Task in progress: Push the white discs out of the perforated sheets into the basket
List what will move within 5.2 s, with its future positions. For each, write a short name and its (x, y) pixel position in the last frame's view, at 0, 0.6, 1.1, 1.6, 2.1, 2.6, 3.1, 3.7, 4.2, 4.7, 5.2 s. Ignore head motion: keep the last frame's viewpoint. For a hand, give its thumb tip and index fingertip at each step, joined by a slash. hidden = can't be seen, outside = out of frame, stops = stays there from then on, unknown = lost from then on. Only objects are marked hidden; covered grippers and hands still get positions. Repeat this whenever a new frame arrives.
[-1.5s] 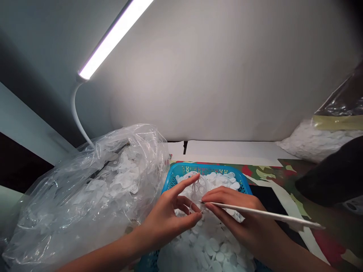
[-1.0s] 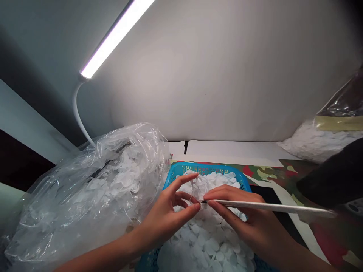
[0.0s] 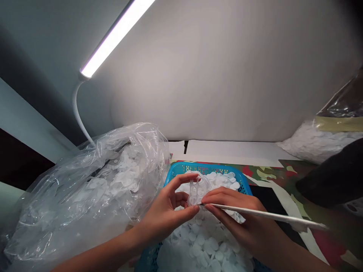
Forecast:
long white-wrapped craft knife: (263, 215) (267, 201) (274, 205) (270, 209) (260, 215) (259, 212) (260, 211) (245, 249) (243, 257) (242, 260) (258, 255)
translucent white perforated sheet: (198, 190) (199, 194) (200, 194) (199, 195) (201, 198) (202, 199) (202, 199) (204, 203) (205, 204) (202, 201) (206, 194)
left hand: (199, 206)/(200, 179) (196, 198)/(199, 179) (197, 198)/(203, 187) (201, 209)/(203, 184) (204, 215)/(207, 187) (204, 216)/(208, 186) (199, 202)/(209, 190) (206, 212)/(207, 193) (205, 209)/(205, 190) (203, 202)/(201, 183) (197, 193)/(199, 180)
right hand: (211, 207)/(202, 212) (216, 207)/(214, 217) (215, 203)/(211, 210) (213, 203)/(207, 209) (210, 212)/(207, 221) (211, 208)/(208, 217) (208, 210)/(207, 216) (209, 222)/(212, 228) (216, 226)/(211, 236) (218, 227)/(218, 243) (210, 229)/(210, 236)

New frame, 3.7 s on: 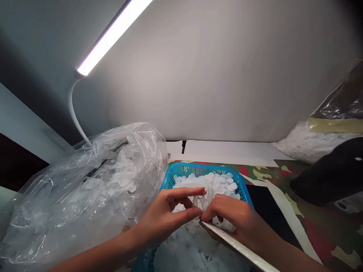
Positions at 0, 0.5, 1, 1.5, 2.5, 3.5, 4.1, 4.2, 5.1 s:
long white-wrapped craft knife: (240, 248) (239, 255) (238, 258) (253, 253) (272, 227) (271, 220) (266, 215) (261, 218) (264, 226)
translucent white perforated sheet: (201, 202) (202, 204) (199, 201) (204, 193) (196, 195) (199, 202) stops
left hand: (203, 212)/(204, 192) (203, 208)/(202, 189) (200, 202)/(198, 183) (194, 193)/(197, 180) (199, 207)/(200, 183) (194, 220)/(209, 189) (196, 220)/(209, 189) (196, 221)/(210, 190) (196, 207)/(206, 190)
right hand: (206, 221)/(209, 227) (213, 226)/(208, 236) (214, 226)/(215, 242) (207, 228)/(207, 235) (205, 207)/(207, 215) (208, 206)/(217, 224) (208, 212)/(211, 224) (206, 213)/(209, 225) (203, 218)/(207, 224)

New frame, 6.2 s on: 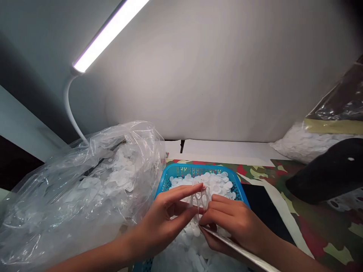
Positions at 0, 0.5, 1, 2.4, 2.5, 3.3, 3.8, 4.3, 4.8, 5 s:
long white-wrapped craft knife: (241, 251) (238, 257) (246, 254) (279, 226) (280, 223) (254, 243) (237, 257) (283, 222) (268, 190) (284, 183)
translucent white perforated sheet: (200, 202) (198, 202) (197, 199) (197, 202) (197, 202) (195, 209) (196, 207) (193, 202) (199, 206) (204, 204)
left hand: (198, 210)/(204, 188) (198, 205)/(199, 180) (194, 203)/(197, 180) (191, 202)/(201, 206) (193, 206)/(202, 210) (194, 214)/(198, 215) (192, 210)/(192, 211) (187, 201)/(187, 193) (192, 202)/(184, 193) (198, 209)/(191, 182)
right hand: (208, 223)/(208, 232) (208, 229)/(210, 244) (210, 224)/(209, 237) (209, 212)/(209, 217) (210, 211)/(209, 216) (217, 241)/(205, 242) (218, 232)/(205, 229) (219, 190)/(218, 199) (226, 172)/(204, 214) (235, 163)/(212, 204)

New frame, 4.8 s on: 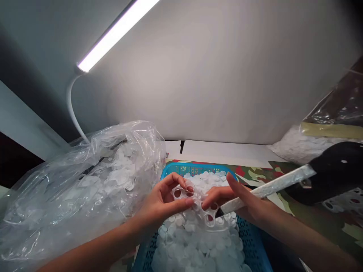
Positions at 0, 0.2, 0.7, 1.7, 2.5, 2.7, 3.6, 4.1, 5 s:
long white-wrapped craft knife: (265, 190) (280, 182) (276, 181) (280, 220) (259, 229) (257, 218) (250, 249) (197, 234) (273, 231)
translucent white perforated sheet: (199, 204) (204, 203) (210, 207) (189, 205) (189, 206) (188, 204) (191, 207) (192, 208) (191, 200)
left hand: (192, 200)/(184, 192) (198, 207)/(191, 181) (205, 219)/(199, 184) (199, 207)/(200, 194) (200, 213)/(207, 194) (198, 210)/(204, 193) (195, 200)/(200, 193) (196, 201)/(201, 195) (198, 205)/(198, 190)
right hand: (226, 172)/(204, 213) (234, 163)/(211, 202) (231, 163)/(211, 200) (221, 209)/(219, 209) (210, 214)/(207, 220) (209, 205)/(205, 206) (207, 233)/(198, 235) (207, 251)/(210, 260) (232, 221)/(210, 209)

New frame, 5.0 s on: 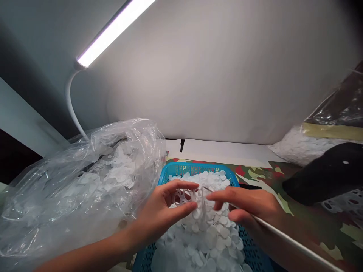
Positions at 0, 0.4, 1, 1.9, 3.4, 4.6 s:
long white-wrapped craft knife: (275, 231) (237, 227) (242, 226) (250, 227) (248, 227) (246, 222)
left hand: (199, 203)/(199, 189) (198, 204)/(199, 191) (200, 204)/(199, 189) (202, 212)/(198, 183) (203, 214)/(202, 193) (205, 216)/(200, 209)
right hand: (234, 220)/(211, 208) (207, 212)/(218, 217) (215, 215)/(226, 221) (205, 203)/(225, 203) (209, 210)/(221, 205) (209, 203)/(229, 204)

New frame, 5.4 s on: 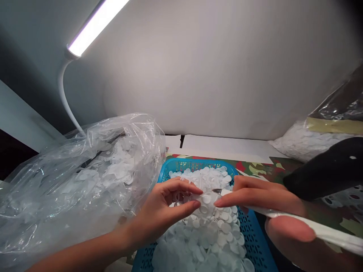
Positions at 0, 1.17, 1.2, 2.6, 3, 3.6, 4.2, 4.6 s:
long white-wrapped craft knife: (289, 220) (280, 238) (281, 238) (251, 227) (251, 225) (254, 226) (254, 226) (261, 224)
left hand: (201, 206)/(202, 197) (203, 210)/(210, 204) (203, 210)/(210, 204) (201, 203)/(206, 190) (201, 203)/(207, 192) (200, 203)/(200, 203) (199, 204)/(195, 204) (188, 205)/(189, 207)
right hand: (301, 239)/(219, 212) (212, 226)/(202, 216) (212, 226)/(202, 216) (208, 204)/(223, 206) (210, 205)/(226, 209) (211, 204)/(227, 206) (219, 214)/(230, 210) (220, 207)/(234, 204)

